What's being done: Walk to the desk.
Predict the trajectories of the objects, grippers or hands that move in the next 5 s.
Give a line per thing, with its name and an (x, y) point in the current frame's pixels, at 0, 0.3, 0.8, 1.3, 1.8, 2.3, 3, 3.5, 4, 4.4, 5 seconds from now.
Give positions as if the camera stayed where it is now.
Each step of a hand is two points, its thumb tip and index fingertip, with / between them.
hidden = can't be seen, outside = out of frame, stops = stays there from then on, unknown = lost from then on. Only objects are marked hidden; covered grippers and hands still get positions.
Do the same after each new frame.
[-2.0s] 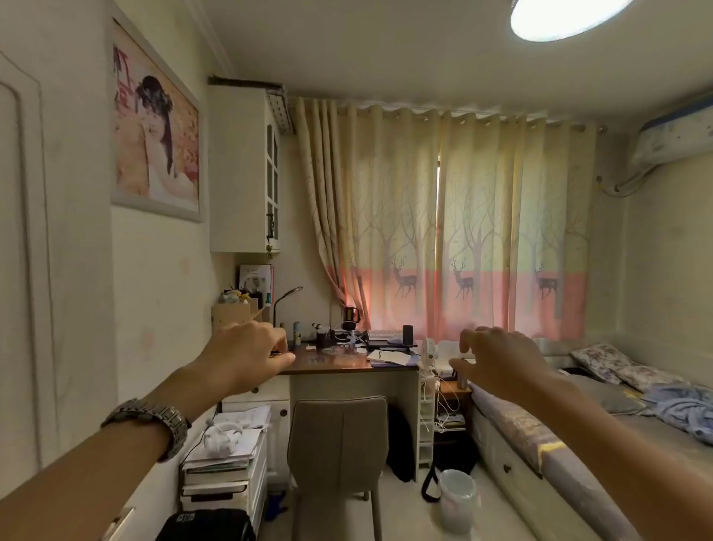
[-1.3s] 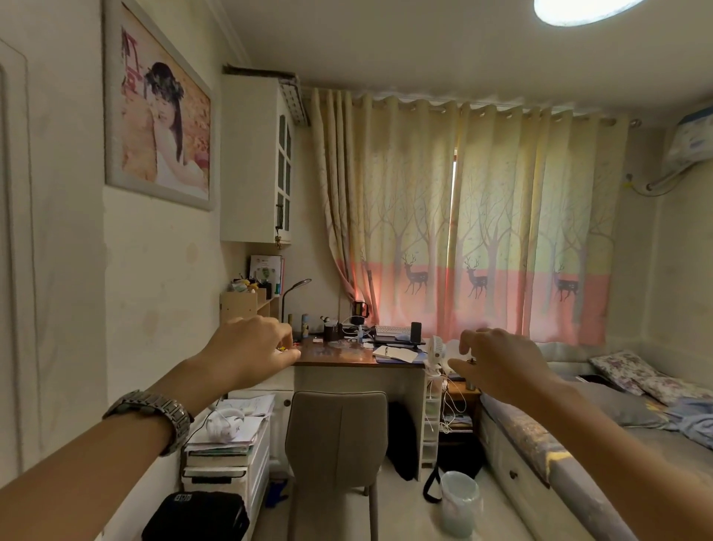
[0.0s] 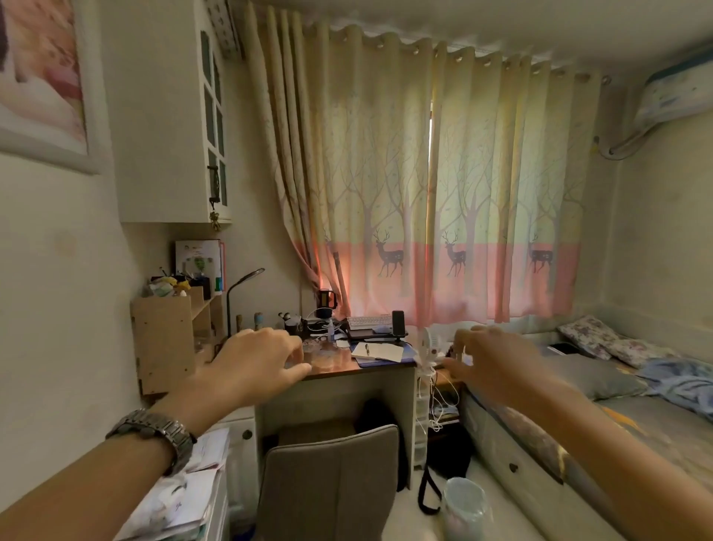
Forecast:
left hand: (321, 357)/(310, 347) (357, 326)/(346, 321) (373, 303)/(367, 302) (380, 284)/(374, 283) (394, 285)/(386, 286) (385, 283)/(378, 284) (355, 276)/(350, 278) (346, 280)/(340, 282) (335, 286)/(330, 288) (309, 297)/(304, 299) (296, 306)/(292, 308)
right hand: (437, 350)/(451, 346) (439, 325)/(449, 318) (425, 296)/(431, 291) (419, 276)/(424, 273) (427, 277)/(429, 275) (409, 276)/(408, 275) (374, 270)/(373, 271) (362, 275)/(361, 275) (350, 281)/(350, 282) (321, 291)/(323, 292) (305, 302)/(306, 302)

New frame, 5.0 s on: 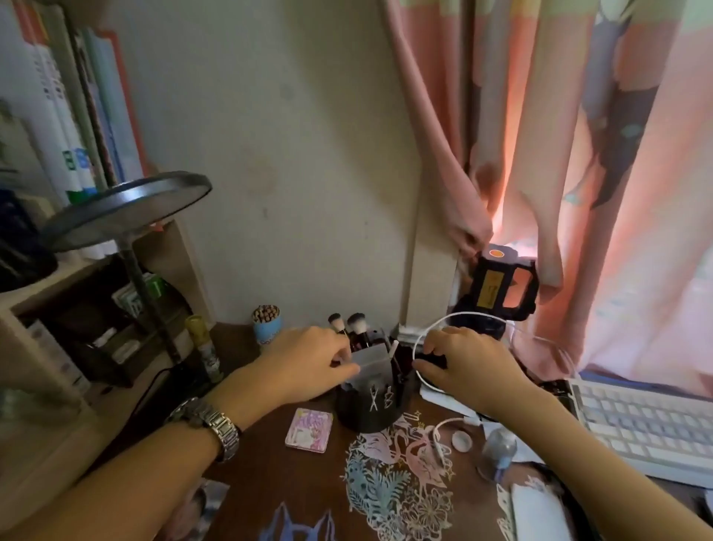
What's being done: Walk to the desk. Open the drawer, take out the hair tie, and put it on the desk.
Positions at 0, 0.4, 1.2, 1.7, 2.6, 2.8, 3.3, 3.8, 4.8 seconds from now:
left hand: (363, 364)/(351, 357) (317, 473)/(306, 462) outside outside outside outside outside outside outside
right hand: (409, 352)/(418, 341) (380, 461)/(395, 445) outside outside outside outside outside outside outside

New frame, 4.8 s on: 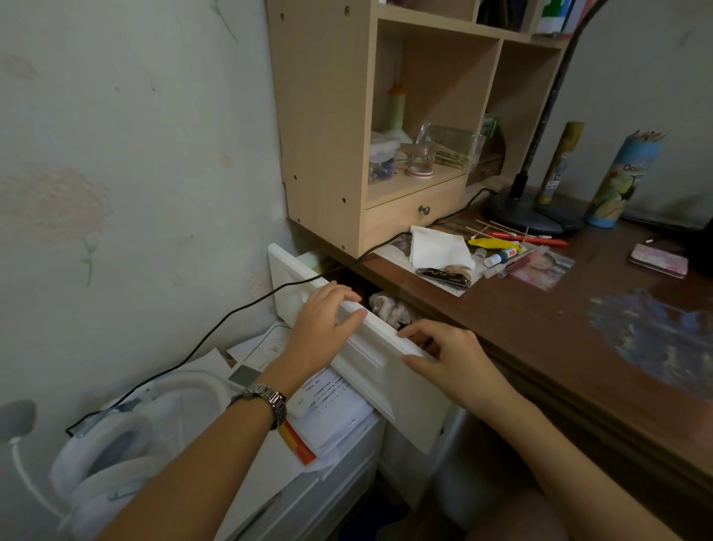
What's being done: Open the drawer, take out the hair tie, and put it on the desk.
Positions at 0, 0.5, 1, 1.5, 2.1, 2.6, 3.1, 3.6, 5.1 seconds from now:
white desk drawer: (356, 340) (351, 337) (337, 356) (318, 371) (326, 372) stops
cream floral scrunchie: (390, 311) (390, 311) (390, 311) (390, 311) (390, 311) (315, 352) (325, 351) (382, 326) outside
left hand: (362, 307)/(362, 297) (349, 317)/(348, 308) (314, 344)/(312, 335) (280, 369)/(282, 352) (284, 342)/(286, 338) (277, 343)/(288, 344) (274, 342)/(288, 345) (283, 349)/(289, 351) outside
right hand: (401, 353)/(394, 328) (389, 368)/(382, 344) (347, 403)/(346, 379) (312, 436)/(310, 404) (345, 340)/(348, 313) (338, 362)/(327, 330) (344, 361)/(341, 321) (393, 337)/(392, 291) outside

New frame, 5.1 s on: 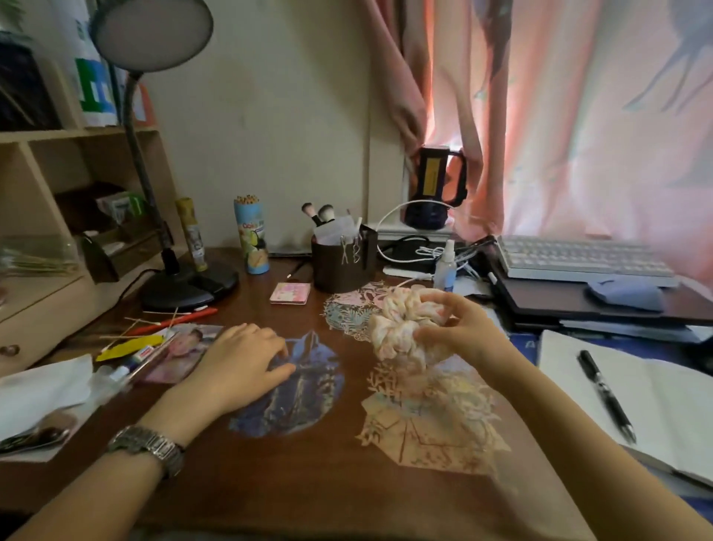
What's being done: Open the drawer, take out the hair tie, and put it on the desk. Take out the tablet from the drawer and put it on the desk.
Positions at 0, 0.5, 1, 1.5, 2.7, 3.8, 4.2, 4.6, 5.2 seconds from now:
cream floral scrunchie: (407, 323) (431, 320) (429, 328) stops
left hand: (302, 357)/(293, 346) (317, 352)/(309, 345) (307, 352)/(298, 345) (257, 353)/(246, 346) outside outside outside outside outside
right hand: (414, 337)/(416, 301) (434, 328)/(438, 300) (428, 330)/(437, 307) (393, 316)/(392, 285) outside outside outside outside outside

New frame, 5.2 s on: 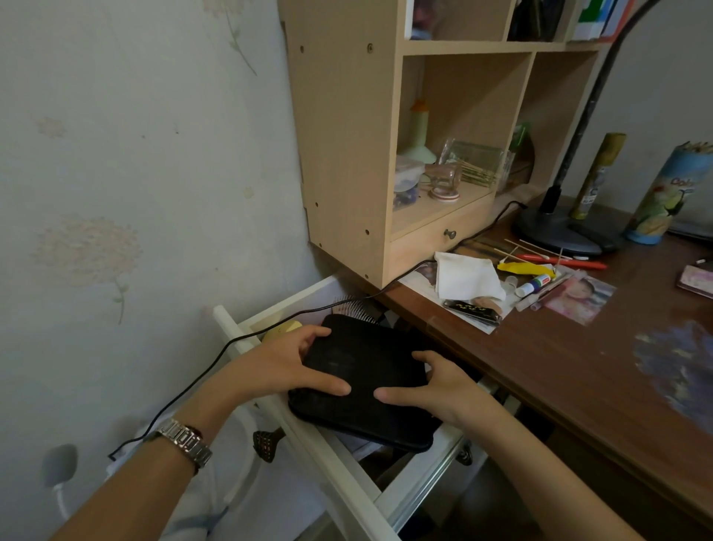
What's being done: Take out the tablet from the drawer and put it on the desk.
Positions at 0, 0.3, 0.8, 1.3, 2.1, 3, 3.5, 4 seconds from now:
black tablet: (363, 382) (363, 399) (420, 390) (565, 387) outside outside outside outside
left hand: (349, 387)/(338, 328) (347, 406)/(336, 337) (421, 407)/(392, 310) (617, 414)/(556, 310) outside outside outside outside
right hand: (376, 391)/(404, 347) (387, 416)/(407, 358) (478, 417)/(478, 334) (668, 431)/(661, 345) outside outside outside outside

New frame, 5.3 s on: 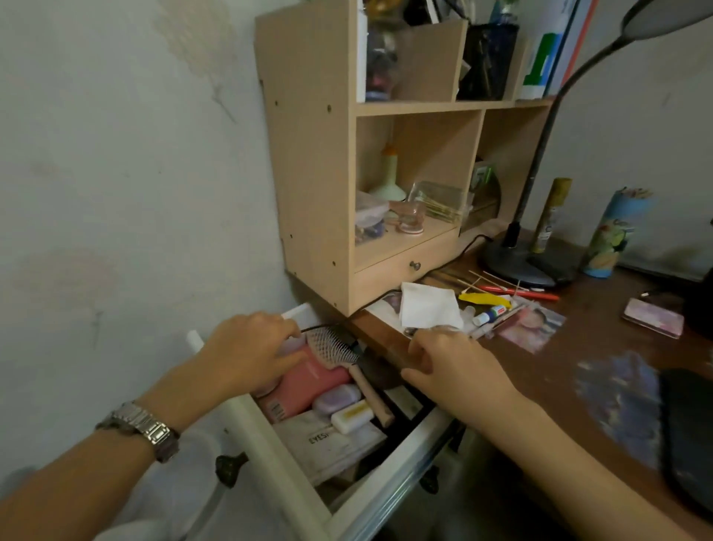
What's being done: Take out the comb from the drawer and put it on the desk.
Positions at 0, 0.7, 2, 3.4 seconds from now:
pale pink hairbrush (comb): (345, 363) (345, 363) (341, 360) (364, 391)
left hand: (315, 349)/(302, 332) (306, 385)/(296, 376) (305, 383)/(302, 370) (298, 386)/(297, 384)
right hand: (398, 362)/(404, 344) (351, 402)/(361, 392) (345, 386)/(353, 377) (373, 404)/(375, 391)

